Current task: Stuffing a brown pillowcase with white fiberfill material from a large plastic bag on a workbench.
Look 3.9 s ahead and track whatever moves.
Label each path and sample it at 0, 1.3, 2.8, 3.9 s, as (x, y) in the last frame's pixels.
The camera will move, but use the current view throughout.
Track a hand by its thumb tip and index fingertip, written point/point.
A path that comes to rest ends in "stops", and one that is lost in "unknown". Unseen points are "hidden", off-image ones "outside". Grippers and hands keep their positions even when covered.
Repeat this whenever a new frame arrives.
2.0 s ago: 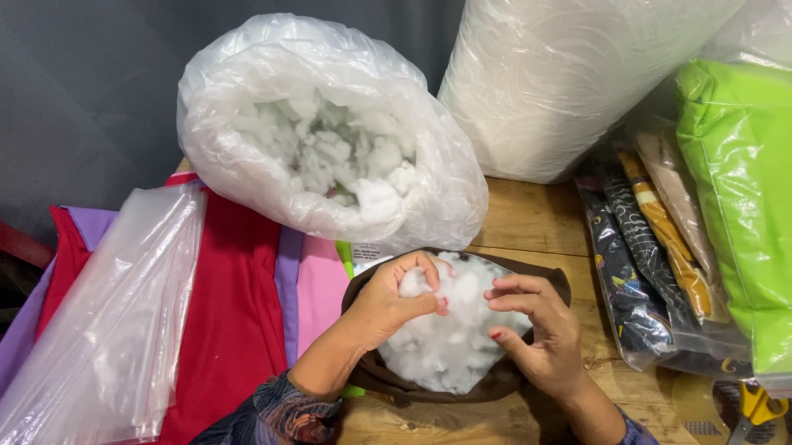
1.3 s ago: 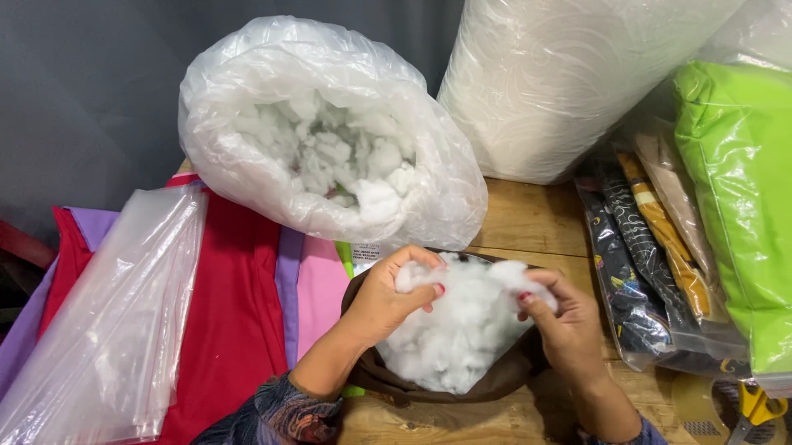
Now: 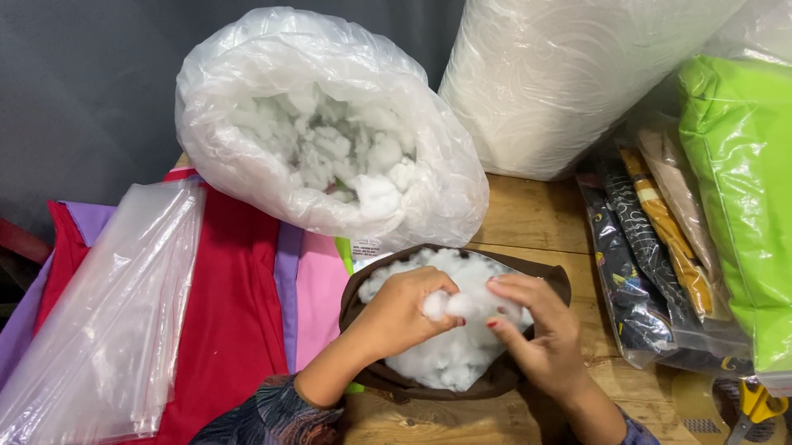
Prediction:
white fiberfill clump: (463, 303) (452, 292) (417, 263) (481, 303)
left hand: (464, 322)/(454, 299) (441, 305)/(456, 267) (423, 275)/(429, 239) (420, 308)/(447, 261)
right hand: (491, 321)/(494, 288) (481, 323)/(496, 290) (427, 364)/(417, 327) (551, 290)/(551, 285)

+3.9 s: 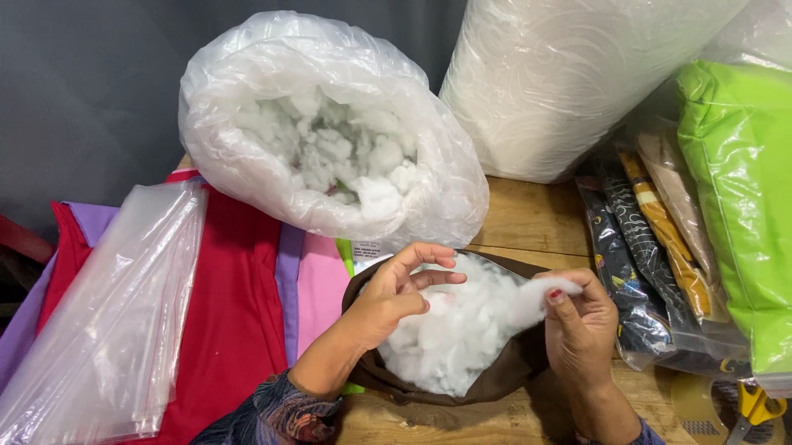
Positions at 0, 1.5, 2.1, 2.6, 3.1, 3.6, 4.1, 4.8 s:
white fiberfill clump: (483, 303) (474, 321) (454, 306) (441, 325) (460, 324) (446, 315) (478, 285) (445, 293)
left hand: (421, 308)/(449, 261) (461, 320)/(460, 317) (400, 284)/(411, 284) (394, 342)/(391, 341) (439, 339)/(434, 317) (447, 337)/(433, 287) (480, 283)/(467, 252) (434, 292)/(416, 285)
right hand: (552, 291)/(551, 286) (495, 329)/(487, 330) (520, 299)/(523, 298) (490, 331)/(479, 326) (519, 316)/(497, 307) (454, 317)/(455, 318) (492, 268)/(480, 252) (456, 310)/(447, 272)

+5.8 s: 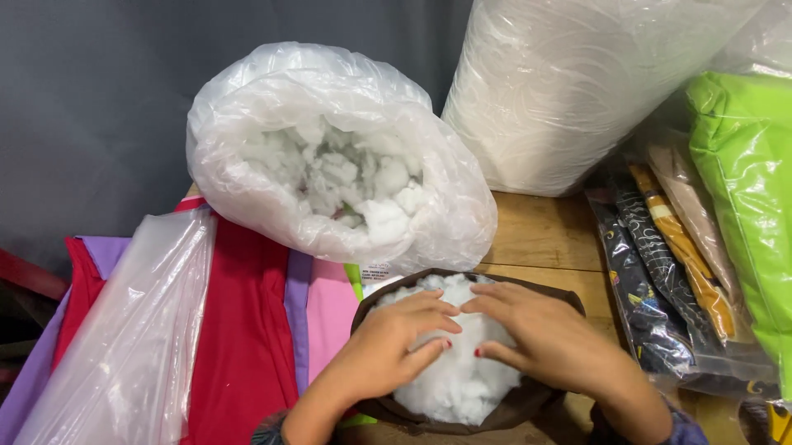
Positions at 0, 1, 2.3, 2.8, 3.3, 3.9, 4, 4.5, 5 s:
white fiberfill handful: hidden hidden (388, 180) (372, 186) (390, 171) (443, 233) (461, 250) (474, 285) (485, 293)
left hand: (447, 344)/(459, 337) (453, 360)/(455, 306) (377, 178)/(371, 141) (367, 171)/(361, 161) (364, 168)/(359, 155) (453, 228)/(453, 190) (470, 257)/(489, 218) (488, 311)/(502, 248) (501, 343)/(514, 262)
right hand: (480, 353)/(462, 310) (472, 351)/(446, 288) (413, 168)/(396, 134) (374, 215)/(370, 165) (419, 157)/(412, 142) (469, 246)/(464, 226) (491, 265)/(483, 244) (519, 314)/(507, 279) (507, 290)/(511, 282)

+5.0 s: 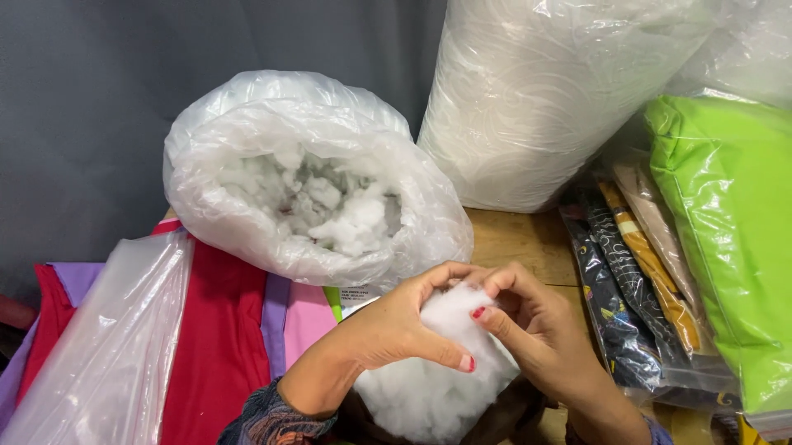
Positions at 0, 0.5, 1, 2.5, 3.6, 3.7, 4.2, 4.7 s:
white fiberfill handful: (458, 315) (497, 284) (448, 303) (427, 338) (453, 321) (451, 323) (489, 328) (399, 374)
left hand: (472, 366)/(487, 284) (463, 318)/(473, 284) (430, 311)/(461, 257) (410, 349)/(424, 314) (404, 326)/(412, 305) (405, 332)/(410, 292) (384, 334)/(419, 290) (350, 312)/(399, 276)
right hand: (479, 312)/(483, 304) (545, 282)/(558, 272) (527, 305)/(499, 309) (454, 385)/(453, 373) (482, 324)/(486, 313) (480, 328)/(488, 315) (474, 340)/(478, 329) (400, 405)/(372, 388)

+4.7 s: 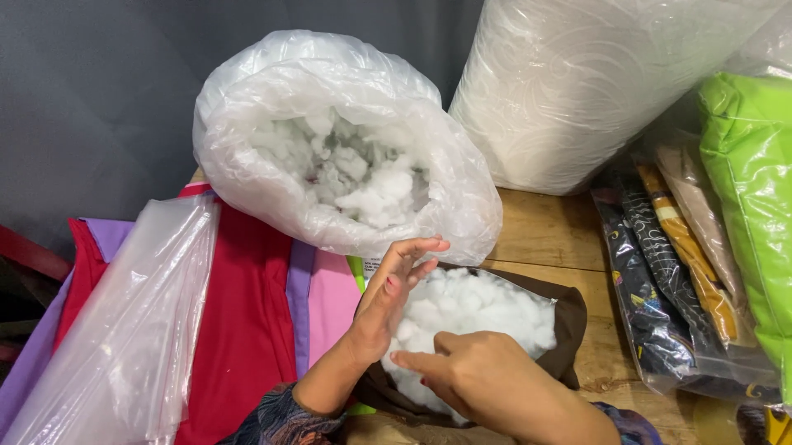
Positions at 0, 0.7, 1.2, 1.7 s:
white fiberfill handful: (427, 346) (463, 319) (511, 312) (486, 305)
left hand: (391, 279)/(436, 248) (455, 373)/(452, 343) (461, 346)/(452, 326) (467, 317)/(466, 292)
right hand: (427, 377)/(400, 358) (478, 337)/(475, 322) (516, 312)/(503, 304) (505, 314)/(504, 294)

